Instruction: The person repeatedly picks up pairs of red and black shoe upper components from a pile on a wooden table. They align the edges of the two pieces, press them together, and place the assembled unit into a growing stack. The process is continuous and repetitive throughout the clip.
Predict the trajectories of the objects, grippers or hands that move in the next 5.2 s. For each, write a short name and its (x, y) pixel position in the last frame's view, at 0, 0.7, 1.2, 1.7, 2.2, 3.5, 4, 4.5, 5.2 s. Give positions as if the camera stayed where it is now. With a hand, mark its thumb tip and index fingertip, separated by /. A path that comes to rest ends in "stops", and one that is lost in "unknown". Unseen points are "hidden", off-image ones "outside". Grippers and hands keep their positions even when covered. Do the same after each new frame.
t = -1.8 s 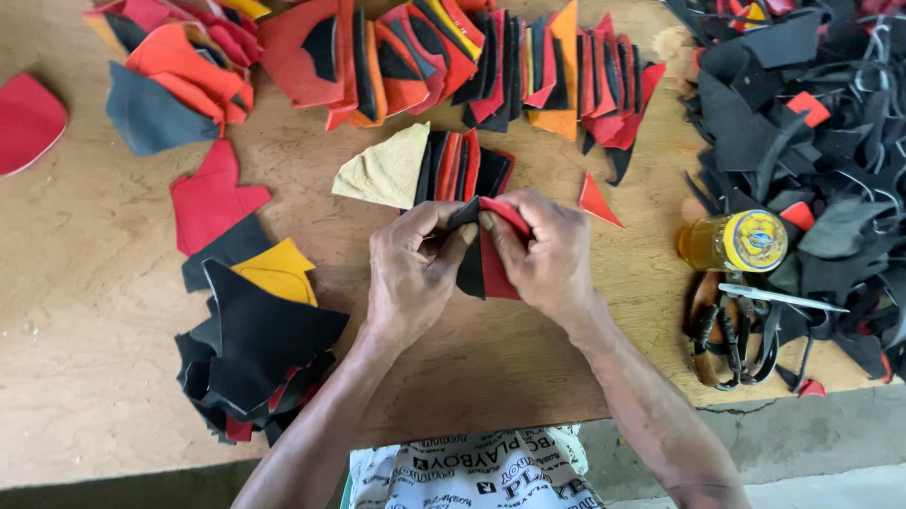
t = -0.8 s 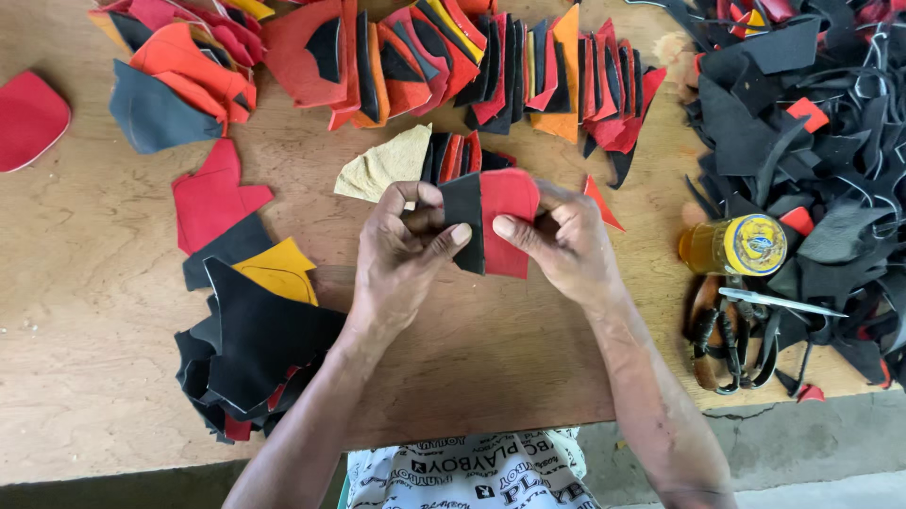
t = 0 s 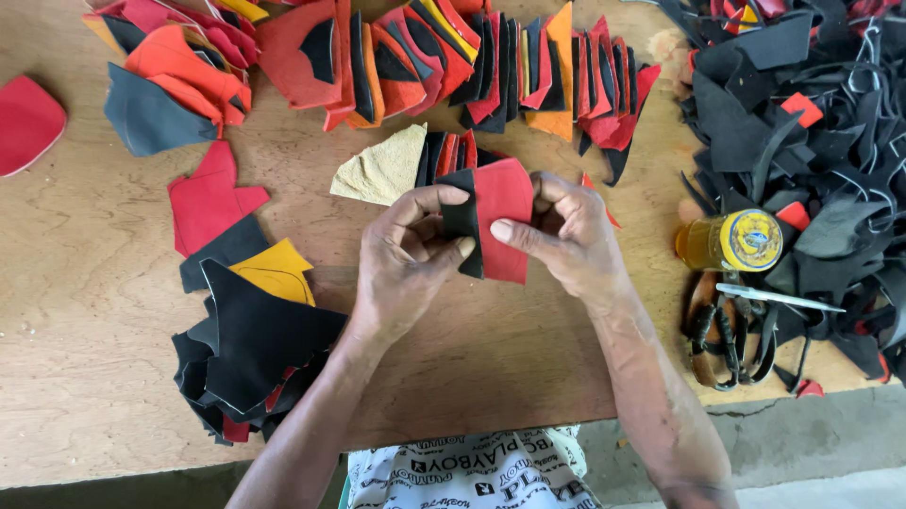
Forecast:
joined red and black leather panel: (484, 219) (525, 277) (517, 274) (510, 281) (514, 288) (517, 267) (516, 278) (517, 277) (499, 320)
small red triangular leather scrap: (595, 194) (595, 197) (578, 209) (517, 219) (511, 252) (510, 308) (523, 216) (573, 198) (573, 198)
left hand: (474, 245)/(465, 198) (511, 320)/(516, 243) (488, 306)/(495, 263) (488, 312)/(488, 276) (483, 309)/(488, 281) (481, 305)/(487, 282) (484, 307)/(485, 281) (494, 307)/(490, 275) (481, 321)/(484, 248)
right hand: (497, 226)/(498, 202) (598, 181)/(595, 158) (569, 229)/(584, 215) (520, 223)/(536, 219) (512, 257)/(523, 246) (514, 304)/(514, 293) (525, 221)/(536, 224) (534, 258)/(535, 228) (531, 340)/(549, 312)

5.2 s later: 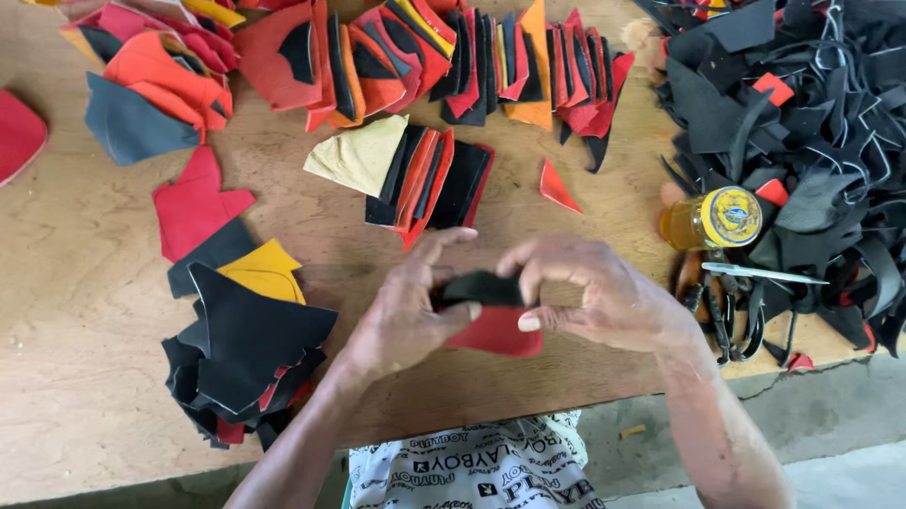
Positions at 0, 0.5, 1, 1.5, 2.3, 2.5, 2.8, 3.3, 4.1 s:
joined red and black leather panel: (488, 311) (484, 278) (259, 337) (266, 352) stops
black leather piece: hidden hidden hidden hidden hidden hidden (485, 170) (492, 177) (554, 109)
red leather piece: hidden hidden hidden hidden hidden hidden (497, 164) (503, 173) (595, 103)
left hand: (472, 313)/(471, 240) (435, 233)/(462, 237) (486, 309)/(504, 308) (485, 333)/(491, 323) (460, 263)/(457, 239) (453, 211)/(430, 161) (487, 236)/(465, 175) (474, 236)/(474, 175) (483, 252)/(490, 184)
right hand: (522, 329)/(538, 300) (496, 263)/(500, 249) (316, 356)/(300, 306) (317, 348)/(214, 241) (492, 205)/(485, 163) (497, 216)/(491, 172) (496, 217)/(503, 143) (502, 228)/(507, 153) (585, 167)/(594, 155)

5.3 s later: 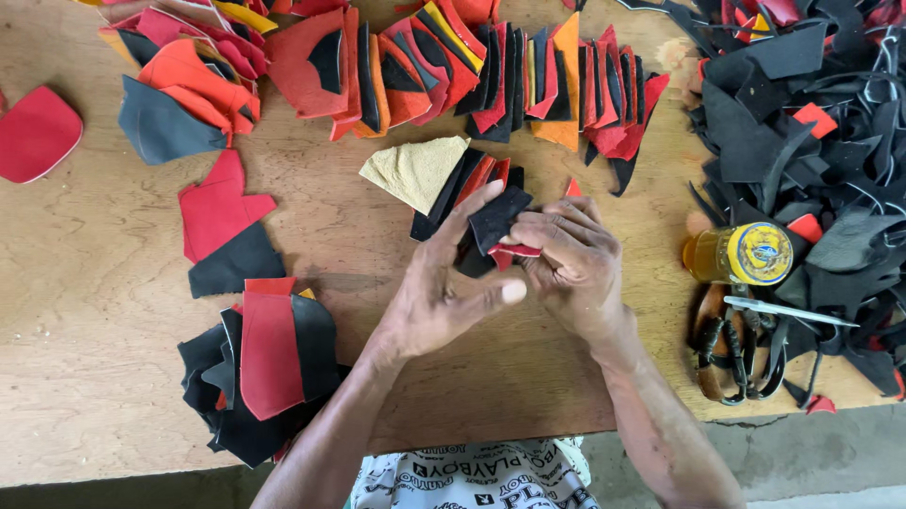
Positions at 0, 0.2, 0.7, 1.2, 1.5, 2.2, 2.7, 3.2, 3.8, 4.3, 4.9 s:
black leather piece: (498, 219) (478, 226) (454, 243) (450, 238) (448, 238) (449, 231) (441, 235) (440, 224) stops
red leather piece: (512, 252) (514, 248) (538, 214) (528, 231) (521, 221) (523, 226) (517, 219) (509, 225) (503, 226) stops
left hand: (515, 273)/(496, 189) (489, 242)/(490, 192) (446, 216)/(456, 208) (434, 216)/(420, 185) (440, 209)/(415, 185) (424, 202)/(432, 188) (420, 205)/(415, 186) (460, 230)/(443, 187) stops
right hand: (519, 248)/(517, 236) (513, 240)/(525, 221) (555, 205)/(567, 189) (530, 208)/(554, 198) (528, 214)/(534, 191) (532, 220)/(541, 193) (512, 234)/(529, 189) (503, 240)/(519, 198) (498, 241)/(513, 195) stops

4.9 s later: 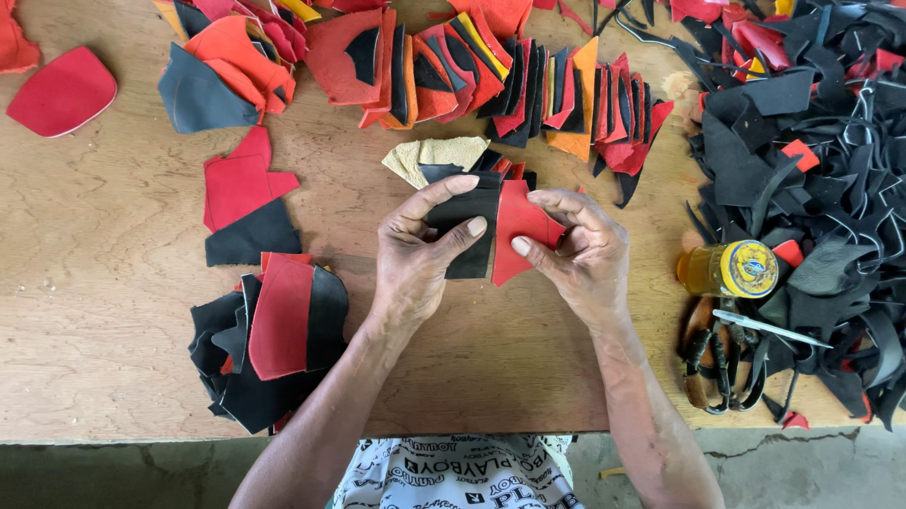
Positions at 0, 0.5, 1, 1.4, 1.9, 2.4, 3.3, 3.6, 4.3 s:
black leather piece: (466, 223) (465, 226) (465, 228) (475, 235) (474, 237) (472, 242) (476, 235) (479, 261) (477, 273)
red leather piece: (521, 229) (520, 231) (517, 239) (520, 261) (523, 252) (528, 258) (522, 254) (527, 276) (524, 279)
left hand: (482, 226)/(471, 184) (483, 227)/(471, 183) (488, 229)/(477, 189) (505, 241)/(493, 208) (495, 234)/(492, 194) (494, 241)/(491, 198) (499, 237)/(473, 175) (501, 246)/(477, 204) (498, 248)/(482, 215)
right hand: (516, 243)/(533, 199) (516, 244)/(532, 201) (518, 240)/(531, 210) (517, 236)/(527, 217) (512, 251)/(523, 228) (512, 251)/(526, 234) (508, 244)/(525, 228) stops

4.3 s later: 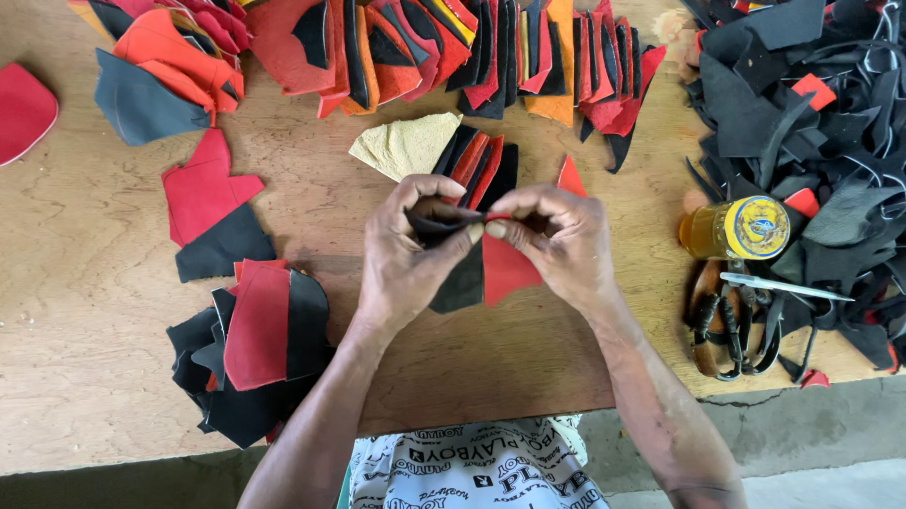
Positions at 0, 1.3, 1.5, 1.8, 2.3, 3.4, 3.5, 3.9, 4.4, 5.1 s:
black leather piece: (454, 257) (503, 241) (509, 237) (510, 233) (509, 232) (506, 237) stops
red leather piece: (508, 259) (453, 210) (454, 205) (453, 203) (453, 203) (451, 209) (451, 209) (452, 210) (451, 220) (449, 219)
right hand: (489, 227)/(497, 203) (493, 232)/(501, 202) (496, 225)/(505, 195) (492, 219)/(510, 188) (492, 219)/(507, 191) (493, 216)/(506, 192) (493, 216)/(506, 192) (494, 219)/(508, 192) (489, 223)/(501, 199) (487, 216)/(497, 196)

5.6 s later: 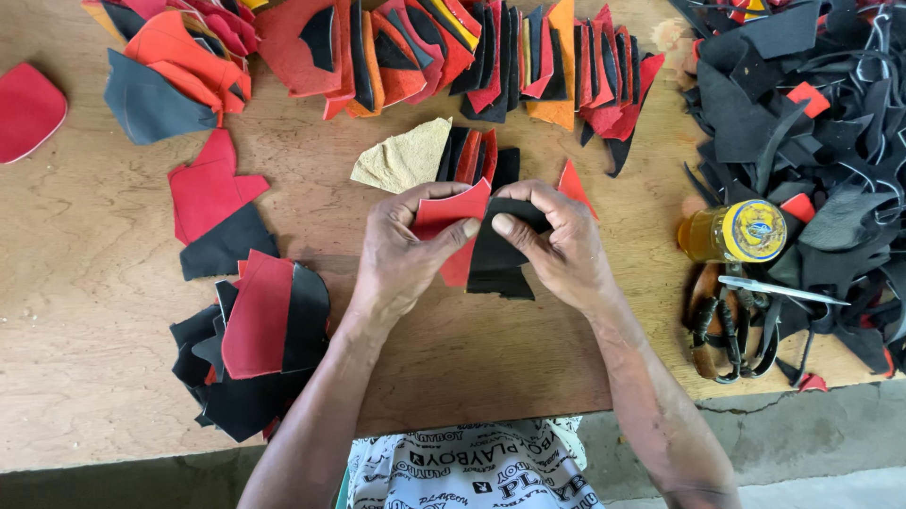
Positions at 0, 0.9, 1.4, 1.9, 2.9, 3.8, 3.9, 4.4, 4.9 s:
black leather piece: (503, 247) (511, 246) (509, 248) (510, 250) (508, 251) (508, 268) (508, 270) (516, 264) (514, 262)
red leather piece: (453, 226) (454, 228) (449, 229) (456, 231) (457, 231) (461, 244) stops
left hand: (478, 226)/(472, 190) (468, 215)/(464, 187) (463, 210)/(459, 185) (472, 214)/(466, 188) (475, 216)/(469, 190) (485, 227)/(485, 208) (485, 227)/(485, 211) (478, 225)/(481, 204) (482, 226)/(480, 201)
right hand: (493, 221)/(499, 202) (498, 221)/(505, 196) (504, 219)/(508, 197) (505, 218)/(506, 198) (503, 220)/(506, 201) (506, 218)/(508, 214) (505, 219)/(508, 217) (502, 244)/(504, 217) (498, 239)/(506, 217)

